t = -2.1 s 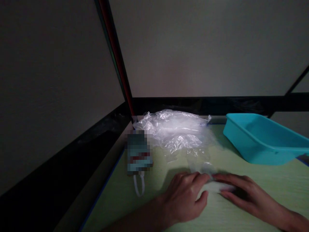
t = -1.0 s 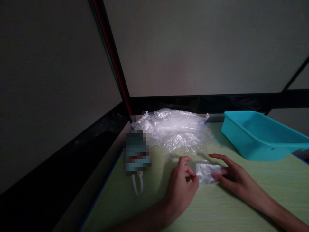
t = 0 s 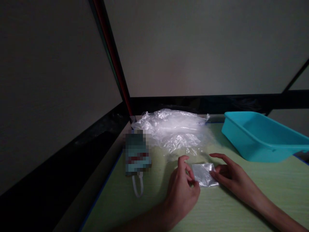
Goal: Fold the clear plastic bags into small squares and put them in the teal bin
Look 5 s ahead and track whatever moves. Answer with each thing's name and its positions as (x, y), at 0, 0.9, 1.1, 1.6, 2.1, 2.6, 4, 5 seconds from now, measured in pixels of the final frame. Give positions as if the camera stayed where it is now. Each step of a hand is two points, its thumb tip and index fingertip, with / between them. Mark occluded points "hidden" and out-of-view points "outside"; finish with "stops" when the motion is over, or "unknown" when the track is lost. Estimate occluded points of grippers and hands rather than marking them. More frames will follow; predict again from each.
folded clear plastic bag: (204, 175) (203, 175) (202, 175) (202, 175) (198, 177) (199, 175) (203, 180) (203, 180)
left hand: (193, 184)/(190, 161) (189, 177)/(189, 162) (189, 176)/(189, 162) (189, 175)/(189, 163) (184, 171)/(186, 161) (184, 170)/(187, 163) (210, 201)/(203, 170) (212, 203)/(203, 171)
right hand: (210, 171)/(209, 157) (210, 171)/(208, 156) (210, 170)/(207, 155) (212, 168)/(210, 153) (208, 202)/(195, 170) (209, 218)/(192, 177) (207, 206)/(198, 167) unknown

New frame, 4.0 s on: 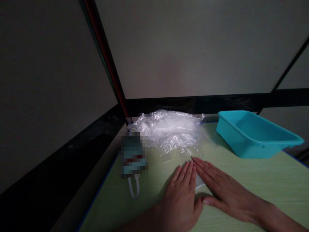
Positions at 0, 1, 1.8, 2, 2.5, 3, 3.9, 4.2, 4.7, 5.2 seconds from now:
folded clear plastic bag: (198, 179) (199, 179) (197, 175) (197, 174) (200, 175) (202, 176) (203, 175) (205, 178) (202, 175) (204, 172)
left hand: (205, 199)/(198, 169) (207, 200)/(198, 170) (208, 201)/(205, 171) (208, 201)/(203, 169) (206, 199)/(200, 171) (205, 200)/(202, 170) (196, 182)/(199, 177) (198, 177)/(195, 177) (193, 168)/(188, 171) (196, 176)/(191, 171)

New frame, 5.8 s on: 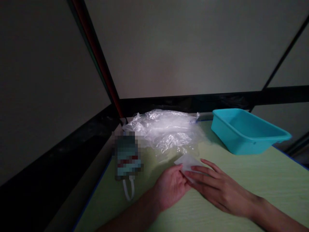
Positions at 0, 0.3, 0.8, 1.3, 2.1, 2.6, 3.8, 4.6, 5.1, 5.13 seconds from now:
folded clear plastic bag: (189, 165) (190, 167) (195, 174) (197, 173) (204, 169) (203, 173) (204, 174) (272, 152) (299, 138) (299, 137)
left hand: (184, 166)/(190, 164) (184, 165)/(194, 162) (189, 170)/(197, 166) (194, 176)/(198, 170) (194, 169)/(194, 174) (191, 164)/(188, 177) (188, 169)/(190, 178) (225, 131)/(215, 131) (232, 126)/(228, 129) (232, 126)/(228, 129)
right hand: (202, 193)/(187, 185) (211, 181)/(204, 173) (208, 176)/(195, 157) (208, 178)/(193, 160) (209, 166)/(201, 155) (203, 174)/(195, 163) (202, 171)/(195, 163) (273, 147)/(264, 137) (304, 132)/(293, 124) (306, 130)/(293, 123)

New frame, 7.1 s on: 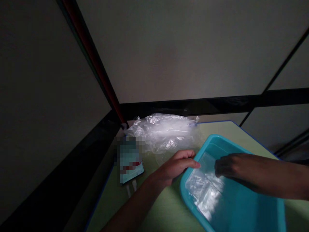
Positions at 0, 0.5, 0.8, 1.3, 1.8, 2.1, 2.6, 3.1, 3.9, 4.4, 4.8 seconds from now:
teal plastic bin: (232, 192) (250, 149) (251, 137) (245, 133) (243, 132) (241, 133) (238, 132) stops
loose clear plastic bag: hidden hidden hidden hidden hidden hidden hidden (176, 145) (189, 145) (202, 147) (201, 163)
left hand: (202, 168)/(199, 165) (237, 145)/(228, 148) (239, 134)/(234, 138) (235, 130)/(231, 133) (232, 130)/(226, 133) (229, 153)/(225, 155) (205, 188)/(201, 188) (196, 181)/(196, 181) (186, 171)/(183, 157) (180, 162)/(177, 150) (182, 159)/(190, 164)

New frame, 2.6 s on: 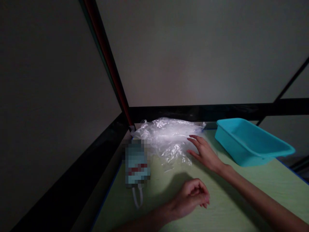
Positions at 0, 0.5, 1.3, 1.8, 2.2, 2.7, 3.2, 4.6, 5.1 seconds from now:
loose clear plastic bag: hidden (182, 150) (196, 150) (209, 154) (208, 170) (206, 196) (199, 200) (200, 204) (200, 205)
left hand: (212, 197)/(207, 197) (203, 189)/(203, 188) (192, 177)/(190, 162) (187, 168)/(183, 155) (188, 164)/(196, 170) (198, 181)/(197, 174) (196, 180)/(188, 180) (196, 181)/(197, 187) (195, 179)/(188, 183)
right hand: (189, 149)/(187, 141) (187, 141)/(185, 144) (207, 141)/(211, 143) (223, 145)/(227, 149) unknown

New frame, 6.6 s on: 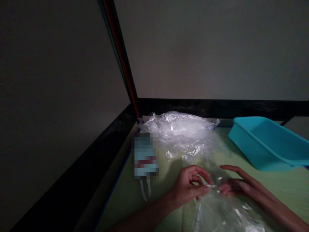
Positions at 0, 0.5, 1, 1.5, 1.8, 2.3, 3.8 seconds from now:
loose clear plastic bag: (224, 210) (220, 208) (224, 206) (221, 208) (220, 210) (215, 210) (224, 201)
left hand: (215, 193)/(209, 179) (215, 191)/(208, 177) (213, 188)/(205, 169) (212, 190)/(205, 168) (213, 185)/(205, 170) (212, 187)/(207, 170) (222, 217)/(220, 193)
right hand: (237, 181)/(221, 168) (227, 197)/(217, 174) (231, 190)/(222, 172) (233, 196)/(220, 175) (243, 220)/(220, 189) (246, 227)/(218, 192) (248, 180)/(237, 161)

